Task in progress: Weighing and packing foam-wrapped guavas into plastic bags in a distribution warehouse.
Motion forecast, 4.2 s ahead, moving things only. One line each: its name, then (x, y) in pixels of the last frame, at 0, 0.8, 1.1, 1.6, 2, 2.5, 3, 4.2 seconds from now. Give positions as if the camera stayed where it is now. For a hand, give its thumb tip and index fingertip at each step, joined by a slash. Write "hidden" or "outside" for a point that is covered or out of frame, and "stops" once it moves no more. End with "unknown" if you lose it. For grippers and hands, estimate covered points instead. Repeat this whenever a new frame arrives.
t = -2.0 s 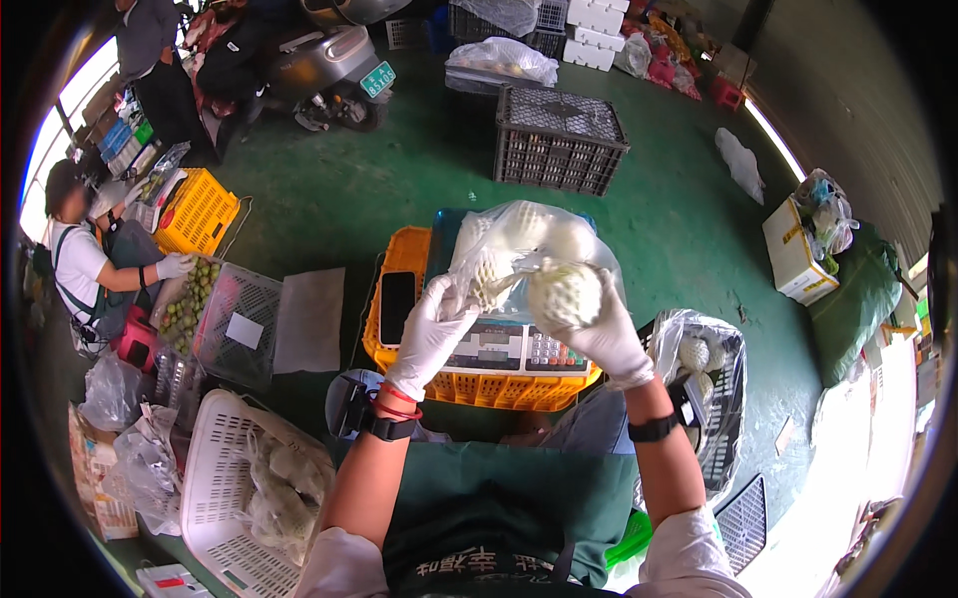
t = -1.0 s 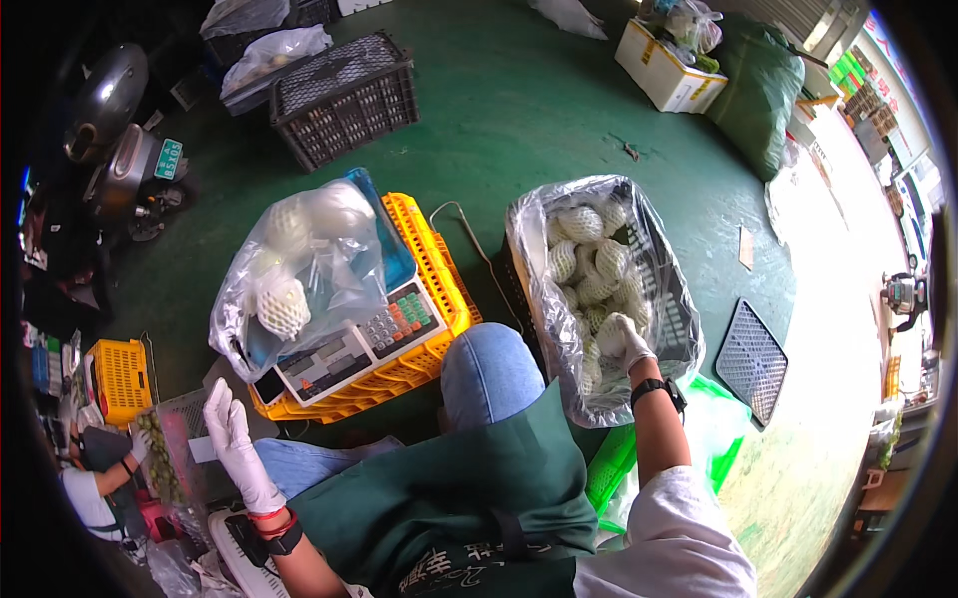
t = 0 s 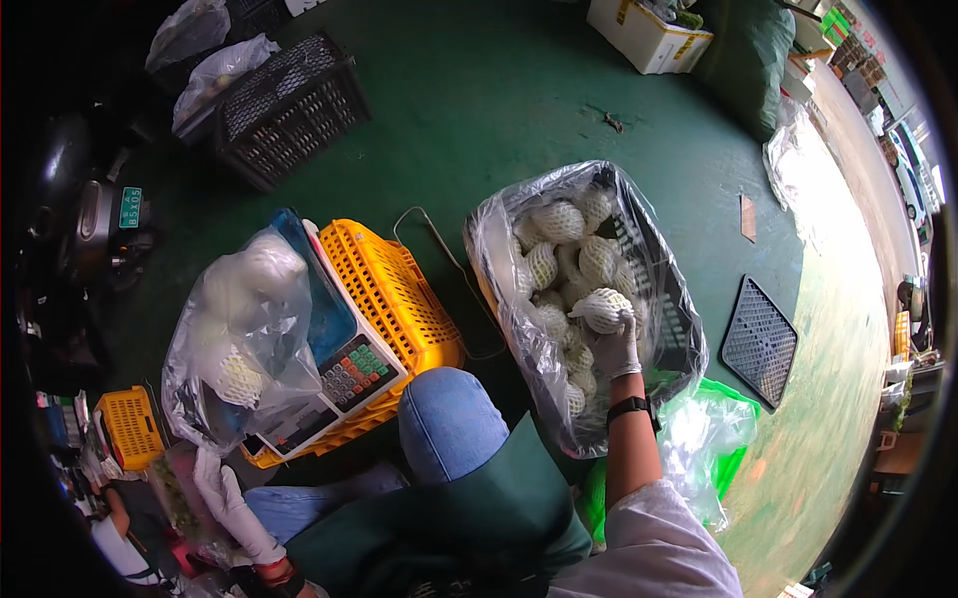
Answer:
clear plastic bag of guavas: (239, 336) (233, 338) (231, 341) (231, 341) (231, 341) (213, 352) (223, 354) (233, 356)
foam-wrapped guava: (602, 309) (287, 299) (229, 346) (229, 346) (229, 346) hidden hidden hidden
left hand: (222, 469)/(203, 448) (223, 412)/(215, 402) (190, 449)/(169, 437) (151, 476)/(138, 461) (236, 414)/(218, 399) (234, 308)/(252, 294) (231, 319)/(235, 320) (285, 356)/(275, 333)
right hand: (628, 315)/(605, 304) (312, 318)/(273, 297) (301, 383)/(253, 372) (301, 468)/(266, 445) (258, 454)/(244, 413) (304, 375)/(296, 375) (288, 331)/(275, 328) (270, 336)/(252, 295)

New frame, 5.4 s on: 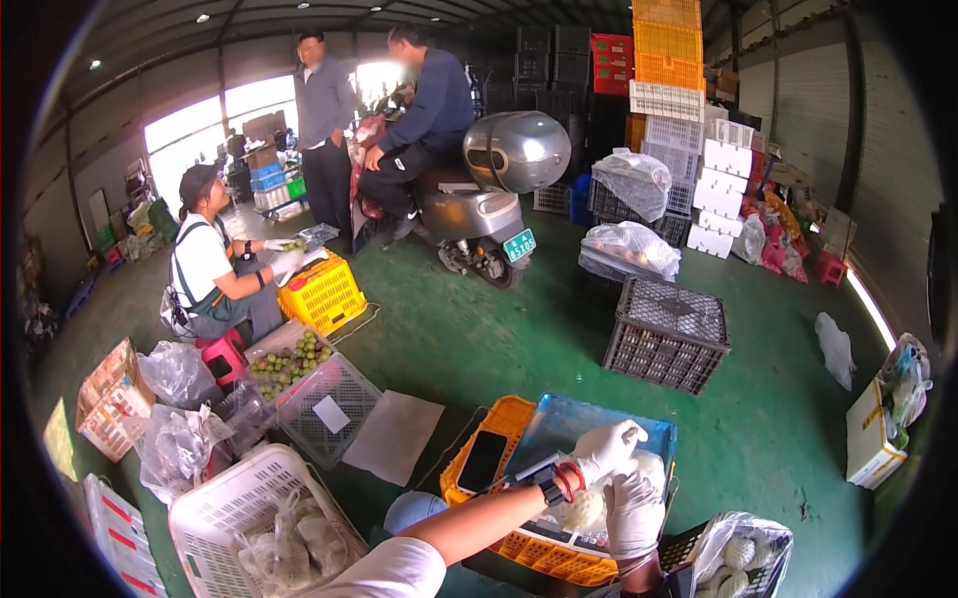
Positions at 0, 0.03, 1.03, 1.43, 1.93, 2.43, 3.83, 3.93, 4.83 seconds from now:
clear plastic bag of guavas: (587, 501) (588, 500) (587, 496) (599, 482) (575, 500) (587, 495) (262, 538) (255, 553) (284, 547)
left hand: (637, 454)/(638, 440) (637, 450)/(639, 436) (638, 445)/(636, 441) (600, 450)/(583, 449) (600, 456)/(611, 456) (597, 441)/(593, 441) (255, 518)/(253, 524) (240, 540)/(240, 548) (266, 540)/(259, 538)
right hand: (612, 492)/(617, 489) (613, 490)/(617, 486) (617, 483)/(626, 482) (667, 502)/(655, 505) (603, 478)/(619, 447) (605, 473)/(611, 471) (649, 525)/(648, 516) (672, 531)/(670, 525) (691, 534)/(693, 527)

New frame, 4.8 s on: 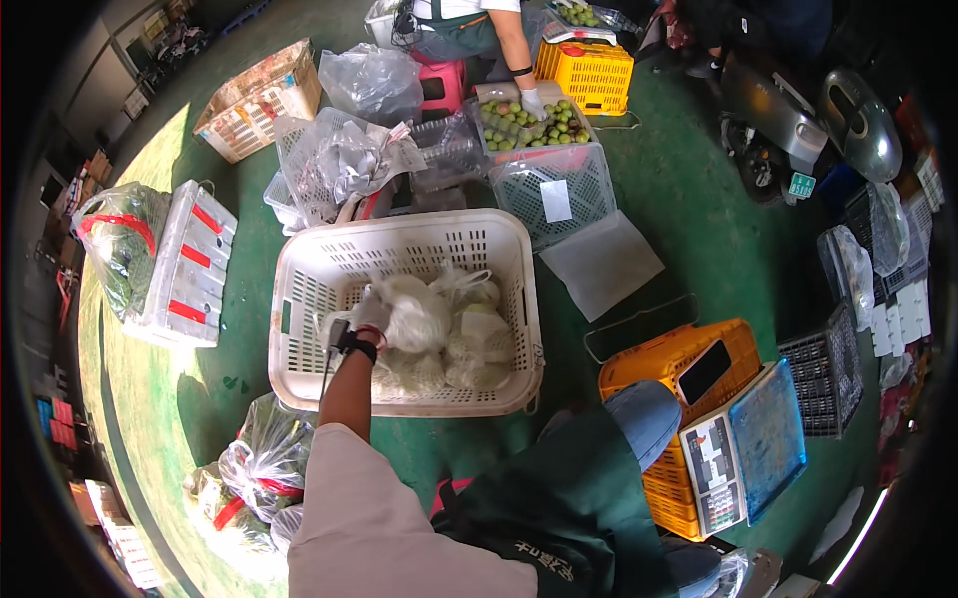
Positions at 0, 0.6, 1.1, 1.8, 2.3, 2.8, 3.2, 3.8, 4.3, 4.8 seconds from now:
clear plastic bag of guavas: (404, 317) (351, 325) (354, 318) hidden hidden hidden hidden hidden hidden hidden
left hand: (388, 302)/(378, 294) (326, 350)/(322, 336) (373, 355)/(381, 350) (700, 557)/(699, 561) outside outside outside outside outside outside
right hand: (761, 556)/(763, 551) (758, 540)/(760, 533) (747, 554)/(745, 551) outside outside outside outside outside outside outside

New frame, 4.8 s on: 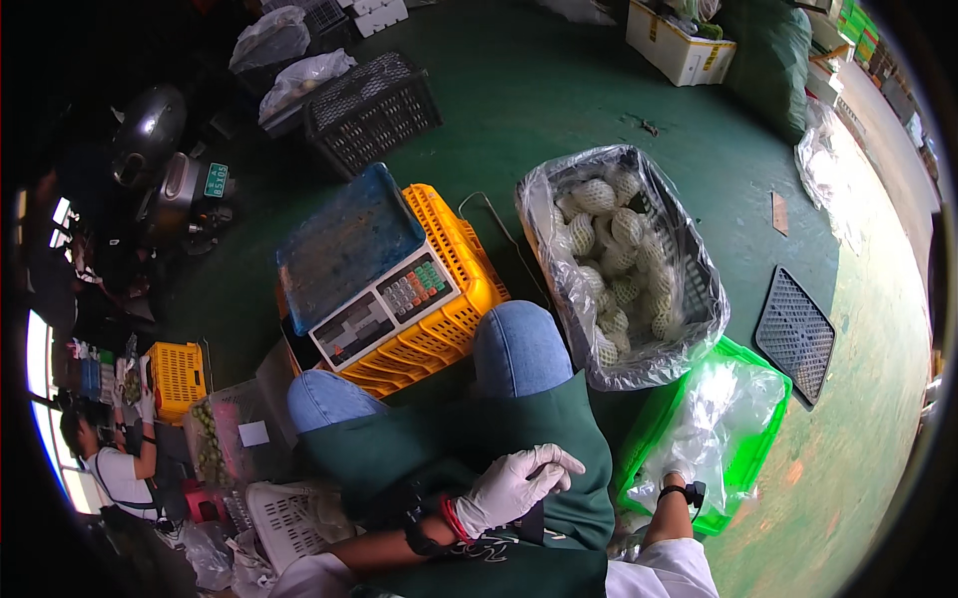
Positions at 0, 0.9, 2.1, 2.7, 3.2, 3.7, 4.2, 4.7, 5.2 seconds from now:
clear plastic bag: (689, 456) (548, 275) (396, 309) (487, 301) (508, 305) (512, 293) (535, 295) (513, 315) (541, 309)
foam-wrapped guava: hidden hidden hidden hidden (591, 285) (590, 325) (551, 317) (505, 307) (539, 305)
foam-wrapped guava: hidden hidden hidden hidden hidden hidden (613, 355) (603, 331) hidden
left hand: (565, 470)/(577, 471) (448, 441)/(475, 387) (408, 377)/(388, 350) (448, 288)/(438, 246) (476, 333)/(476, 327) (480, 343)/(487, 322) (485, 312)/(489, 316) (490, 334)/(495, 310) (500, 331)/(515, 307)
right hand: (690, 455)/(681, 458) (547, 400)/(556, 377) (423, 358)/(426, 337) (531, 242)/(546, 257) (582, 295)/(597, 277) (609, 297)/(575, 297) (605, 348)/(608, 339) (598, 350)/(598, 336) (612, 313)/(612, 315)

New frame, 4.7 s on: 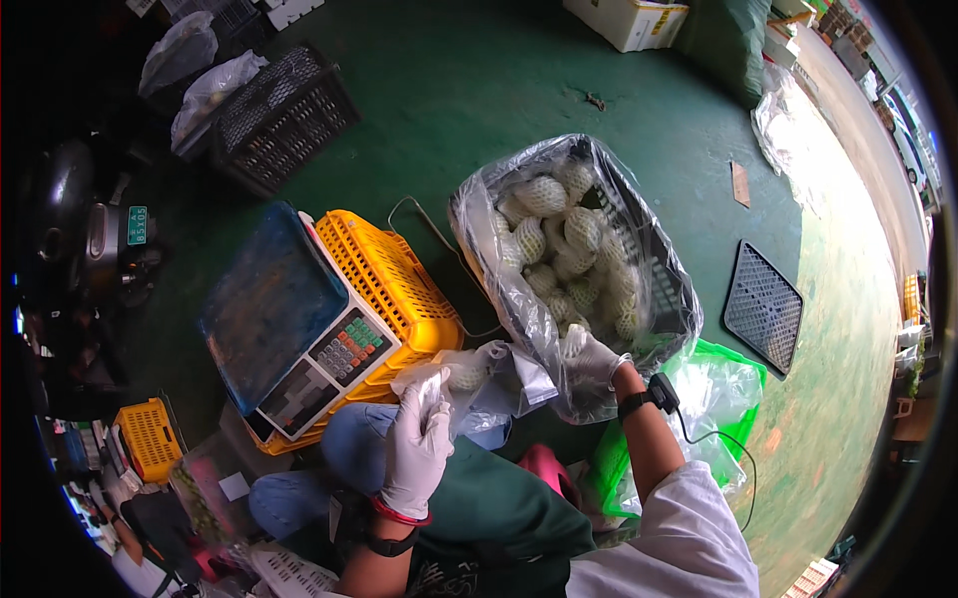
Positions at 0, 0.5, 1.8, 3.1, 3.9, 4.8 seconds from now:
clear plastic bag: (476, 386) (507, 390) (482, 368) (252, 300) (266, 326) (266, 326)
foam-wrapped guava: (464, 371) (505, 375) hidden hidden hidden hidden
left hand: (452, 408)/(453, 375) (463, 416)/(477, 380) (483, 408)/(492, 374) (203, 382)/(189, 354) (227, 444)/(203, 433) (282, 456)/(282, 439)
right hand: (571, 365)/(570, 349) (583, 322)/(583, 323) (595, 332)/(599, 330) (315, 268)/(280, 260) (309, 365)/(274, 361) (586, 364)/(586, 358)

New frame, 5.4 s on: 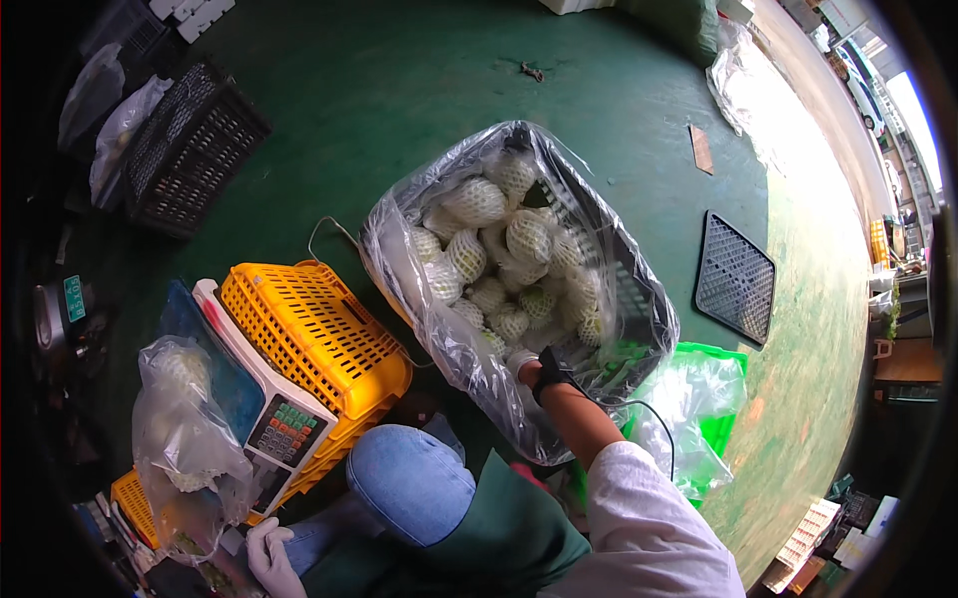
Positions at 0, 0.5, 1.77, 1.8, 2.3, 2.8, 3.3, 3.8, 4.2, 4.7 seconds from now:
clear plastic bag: (187, 441) (187, 441) (187, 441) (187, 441) (183, 453) (194, 413) (181, 459) (175, 428) (176, 412) (189, 419)
foam-wrapped guava: hidden hidden (559, 297) (570, 290) (253, 535) (214, 359) (186, 432) hidden hidden hidden
left hand: (273, 533)/(274, 520) (268, 548)/(265, 534) (282, 546)/(276, 532) (279, 549)/(271, 534) (208, 525)/(198, 520) (204, 512)/(182, 495) (185, 588)/(167, 580) (176, 360)/(178, 319) (194, 458)/(178, 422) (169, 493)/(181, 480)
right hand: (516, 363)/(516, 351) (566, 318)/(570, 292) (567, 273)/(570, 274) (566, 272)/(563, 275) (247, 513)/(238, 464) (256, 377)/(246, 358) (255, 485)/(231, 474) (273, 505)/(261, 491) (225, 464)/(203, 463) (216, 431)/(206, 413)

